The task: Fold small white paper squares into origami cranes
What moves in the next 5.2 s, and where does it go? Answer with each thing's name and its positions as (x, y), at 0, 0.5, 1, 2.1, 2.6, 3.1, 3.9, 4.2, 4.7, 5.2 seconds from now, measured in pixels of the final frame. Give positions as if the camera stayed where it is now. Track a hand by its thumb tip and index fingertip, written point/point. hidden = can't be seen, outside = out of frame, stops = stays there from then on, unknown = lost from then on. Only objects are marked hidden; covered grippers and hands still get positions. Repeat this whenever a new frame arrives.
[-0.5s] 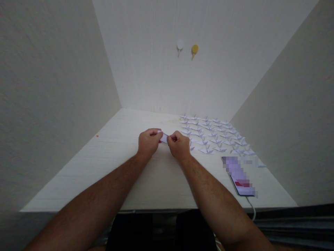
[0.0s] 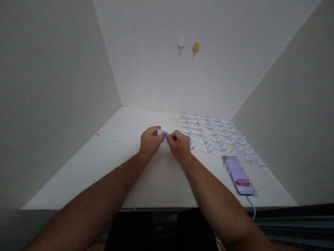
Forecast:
left hand: (166, 134)/(163, 128) (166, 132)/(165, 131) (165, 131)/(164, 129) (166, 133)/(164, 130) (166, 133)/(164, 130) (164, 131)/(164, 132) (163, 130)/(162, 130) (162, 130)/(162, 131) stops

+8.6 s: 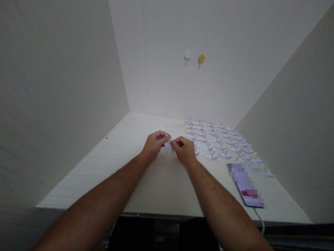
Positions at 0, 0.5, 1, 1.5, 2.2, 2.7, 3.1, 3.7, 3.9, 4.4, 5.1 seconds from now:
left hand: (171, 136)/(169, 137) (170, 137)/(169, 138) (170, 137)/(169, 138) (169, 137)/(168, 137) (172, 142)/(171, 140) (169, 144)/(169, 139) (168, 141)/(168, 137) (171, 143)/(168, 142) (171, 143)/(167, 142) (174, 144)/(170, 144) (175, 144)/(171, 145)
right hand: (172, 141)/(172, 145) (171, 142)/(171, 145) (171, 143)/(172, 147) (171, 145)/(171, 147) (172, 146)/(174, 149) (173, 143)/(173, 146) (174, 141)/(177, 146) (178, 138)/(178, 139) (175, 141)/(174, 140) (174, 141)/(174, 142) (176, 138)/(176, 142)

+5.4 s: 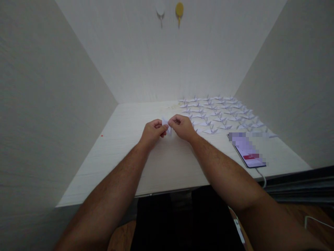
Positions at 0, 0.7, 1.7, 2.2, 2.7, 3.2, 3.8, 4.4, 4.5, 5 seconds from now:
left hand: (170, 126)/(166, 128) (164, 121)/(161, 120) (161, 119)/(158, 119) (165, 121)/(163, 121) (167, 122)/(165, 123) stops

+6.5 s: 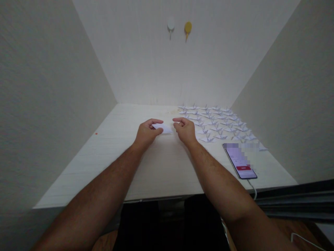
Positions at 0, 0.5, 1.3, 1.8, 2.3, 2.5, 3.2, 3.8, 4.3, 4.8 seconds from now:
left hand: (164, 130)/(163, 123) (166, 131)/(162, 124) (165, 127)/(163, 129) (164, 126)/(163, 128) (166, 127)/(163, 128) (168, 131)/(165, 132) (165, 128)/(162, 129) (163, 127)/(160, 128) (156, 118)/(160, 124) (163, 127)/(160, 129)
right hand: (174, 123)/(173, 121) (166, 128)/(167, 128) (165, 129)/(168, 132) (165, 130)/(167, 132) (161, 135)/(169, 139) (162, 134)/(169, 139) (162, 136)/(166, 140) stops

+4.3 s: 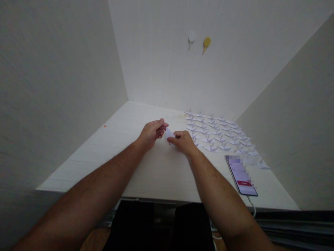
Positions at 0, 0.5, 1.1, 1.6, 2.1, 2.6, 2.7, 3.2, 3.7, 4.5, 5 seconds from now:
partly folded white paper crane: (170, 134) (170, 135) (169, 134) (171, 130) (168, 129) (165, 128) (166, 127) (167, 129) (170, 132) stops
left hand: (165, 120)/(168, 126) (170, 130)/(167, 131) (168, 127)/(165, 129) (173, 132)/(167, 134) (169, 128)/(163, 132) (171, 130)/(164, 132) (170, 129)/(164, 132) (167, 127)/(164, 126) (171, 131)/(167, 132) (170, 130)/(167, 131) (169, 129)/(166, 131)
right hand: (168, 139)/(170, 143) (167, 139)/(170, 143) (168, 137)/(169, 141) (169, 134)/(170, 139) (168, 135)/(168, 140) (170, 135)/(168, 140) (170, 136)/(168, 139) (174, 132)/(172, 129) (173, 131)/(173, 130) (169, 135)/(172, 138) (170, 136)/(172, 139)

